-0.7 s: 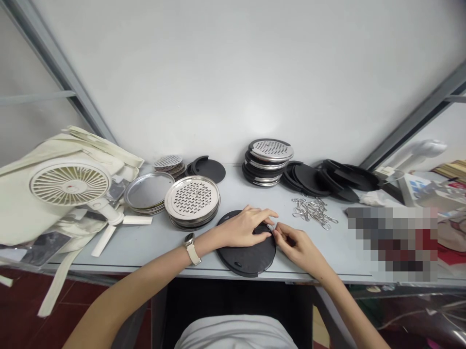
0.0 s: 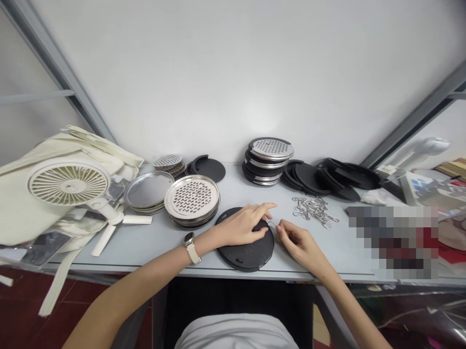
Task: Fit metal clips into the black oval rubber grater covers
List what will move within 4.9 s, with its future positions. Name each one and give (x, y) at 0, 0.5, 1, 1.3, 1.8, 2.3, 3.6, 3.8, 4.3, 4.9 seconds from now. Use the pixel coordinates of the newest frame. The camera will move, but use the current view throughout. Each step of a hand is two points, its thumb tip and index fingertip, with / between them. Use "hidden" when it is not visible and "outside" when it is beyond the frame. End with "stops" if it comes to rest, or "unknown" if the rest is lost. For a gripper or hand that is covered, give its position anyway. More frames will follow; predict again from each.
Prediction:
left hand: (266, 230)/(279, 208) (266, 233)/(276, 213) (269, 233)/(275, 222) (269, 232)/(274, 223) (267, 230)/(273, 227) (268, 236)/(272, 224) (266, 233)/(275, 220) (267, 233)/(276, 221) stops

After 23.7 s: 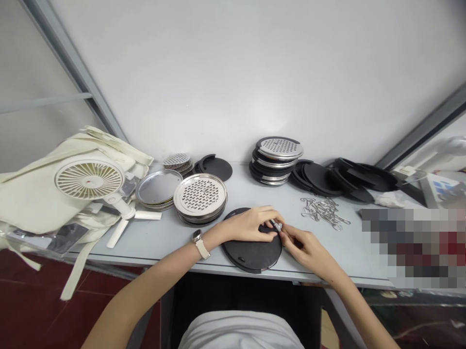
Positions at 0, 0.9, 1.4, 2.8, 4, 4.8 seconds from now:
left hand: (274, 235)/(287, 227) (274, 235)/(284, 228) (273, 231)/(282, 223) (272, 226)/(274, 220) (272, 227)/(286, 217) (272, 226)/(287, 216)

